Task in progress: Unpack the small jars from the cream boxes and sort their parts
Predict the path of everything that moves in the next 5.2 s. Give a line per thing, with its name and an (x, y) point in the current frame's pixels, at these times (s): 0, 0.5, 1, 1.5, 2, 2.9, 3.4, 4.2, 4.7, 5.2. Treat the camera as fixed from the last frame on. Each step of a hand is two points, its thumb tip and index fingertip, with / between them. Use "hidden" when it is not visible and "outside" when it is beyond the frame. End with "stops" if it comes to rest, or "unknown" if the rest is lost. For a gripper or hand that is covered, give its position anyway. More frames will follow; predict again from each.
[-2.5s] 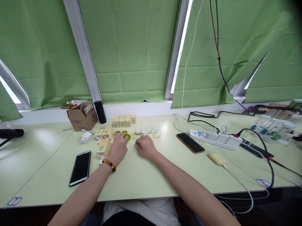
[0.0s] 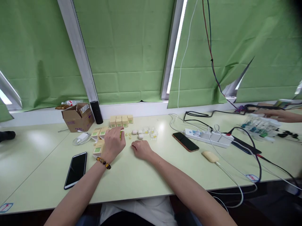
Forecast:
cream box with green label: (130, 119) (130, 119) (130, 119) (131, 119) (131, 120) (134, 114) (131, 136) (130, 144) (132, 145) (133, 140)
left hand: (124, 133)/(125, 130) (124, 118)/(125, 112) (130, 124)/(130, 115) (131, 125)/(131, 115) (130, 125)/(132, 118) (132, 121)/(137, 117) (132, 139)/(129, 128) (130, 145)/(126, 135) (132, 148)/(127, 137) (128, 141)/(127, 135)
right hand: (134, 147)/(134, 149) (133, 147)/(134, 149) (133, 148)/(134, 149) (133, 148)/(133, 149) (133, 148)/(132, 149) (133, 147)/(132, 148) (142, 137)/(139, 129) (137, 150)/(132, 135) (134, 152)/(131, 138) (137, 147)/(136, 133)

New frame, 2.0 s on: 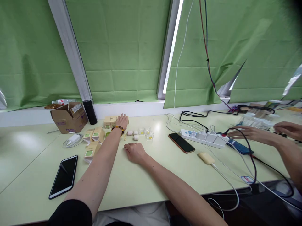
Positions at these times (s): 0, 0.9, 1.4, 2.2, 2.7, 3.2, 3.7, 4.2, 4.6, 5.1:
cream box with green label: (126, 120) (128, 115) (123, 139) (123, 147) (125, 148) (125, 143) (123, 141) (125, 143) stops
left hand: (125, 125)/(128, 118) (127, 122)/(132, 117) (125, 142)/(123, 129) (124, 147)/(120, 137) (126, 150)/(122, 138) (122, 143)/(121, 136) (125, 144)/(117, 133) (126, 149)/(123, 137) (123, 147)/(124, 138) (122, 149)/(127, 140)
right hand: (127, 149)/(127, 150) (128, 149)/(127, 150) (137, 138)/(134, 130) (131, 152)/(127, 137) (129, 154)/(125, 139) (131, 149)/(131, 135) (128, 150)/(129, 133) (127, 147)/(131, 134) (129, 143)/(131, 134) (129, 146)/(131, 132)

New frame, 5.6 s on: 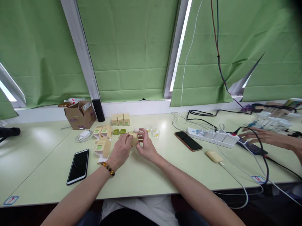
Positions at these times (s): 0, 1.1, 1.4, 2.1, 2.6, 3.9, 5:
cream box with green label: (133, 139) (133, 140) (133, 138) (134, 138) (133, 138) (132, 138) (128, 132)
left hand: (129, 145)/(134, 137) (131, 145)/(133, 136) (130, 144)/(130, 133) (130, 144)/(132, 135) (130, 143)/(133, 131) (126, 144)/(137, 134) (127, 135)/(122, 125)
right hand: (136, 143)/(138, 129) (139, 139)/(140, 129) (145, 132)/(145, 127) (146, 133)/(140, 133) (141, 138)/(135, 136) (138, 138)/(138, 140) (136, 144)/(134, 143)

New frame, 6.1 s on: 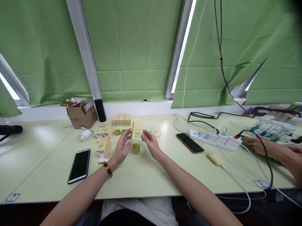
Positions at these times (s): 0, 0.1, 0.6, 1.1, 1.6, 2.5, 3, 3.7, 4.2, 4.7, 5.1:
cream box with green label: (137, 133) (136, 133) (135, 134) (134, 136) (135, 136) (136, 135) (137, 136) (137, 138) (131, 132) (129, 141) (132, 145)
left hand: (133, 141)/(131, 129) (134, 142)/(131, 129) (133, 142)/(131, 130) (132, 142)/(131, 132) (135, 144)/(132, 131) (136, 144)/(133, 131) (134, 140)/(135, 139) (136, 141)/(137, 143) (129, 136)/(131, 138) (129, 139)/(129, 132) (130, 141)/(130, 136)
right hand: (141, 134)/(139, 130) (140, 135)/(138, 130) (138, 137)/(138, 132) (136, 140)/(137, 134) (139, 137)/(139, 133) (140, 135)/(137, 133) (141, 134)/(140, 132) (139, 137)/(139, 136) (140, 137)/(139, 136) (144, 138)/(140, 138) (145, 139)/(142, 139)

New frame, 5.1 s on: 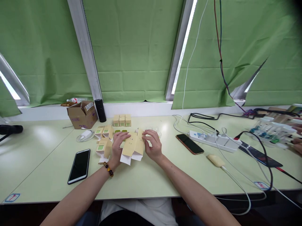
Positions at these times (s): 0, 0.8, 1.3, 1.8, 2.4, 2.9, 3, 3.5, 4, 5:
cream box with green label: (133, 146) (132, 132) (109, 127) (86, 146) (92, 151) stops
small jar with green lid: (136, 150) (136, 150) (136, 150) (136, 150) (136, 150) (136, 150) (136, 150) (137, 148) (134, 136) (139, 133)
clear outer jar shell: (136, 153) (136, 153) (136, 153) (136, 153) (136, 153) (136, 153) (136, 153) (137, 151) (135, 138) (139, 135)
left hand: (131, 141)/(130, 136) (128, 135)/(125, 141) (105, 128)/(102, 133) (83, 145)/(79, 150) (91, 148)/(87, 154) (89, 142)/(87, 144) (96, 141)/(95, 142) (137, 154)/(139, 143) (135, 138)/(132, 132) (134, 139)/(134, 133)
right hand: (145, 139)/(142, 139) (142, 140)/(140, 137) (144, 137)/(140, 137) (143, 138)/(140, 140) (141, 139)/(138, 141) (143, 139)/(140, 139) (144, 140)/(140, 138) (145, 148)/(139, 146) (135, 147)/(137, 134) (143, 135)/(144, 133)

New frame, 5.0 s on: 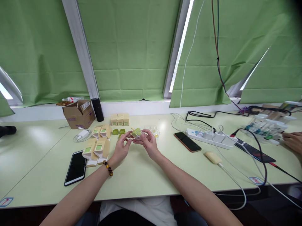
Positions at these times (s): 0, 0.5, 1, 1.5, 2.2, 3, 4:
small jar with green lid: (137, 132) (135, 136) (131, 135) (133, 135) (131, 139) (130, 139) (127, 137)
clear outer jar shell: (137, 134) (137, 137) (133, 136) (134, 138) (132, 139) (132, 139) (138, 137)
left hand: (132, 138)/(132, 132) (133, 138)/(135, 135) (131, 136)/(129, 135) (131, 137)/(129, 136) (130, 135)/(131, 136) (128, 135)/(128, 137) (124, 133)/(125, 136)
right hand: (141, 134)/(142, 132) (141, 133)/(135, 137) (137, 137)/(135, 138) (133, 143)/(136, 133) (135, 141)/(136, 135) (132, 141)/(135, 135) (138, 143)/(140, 143)

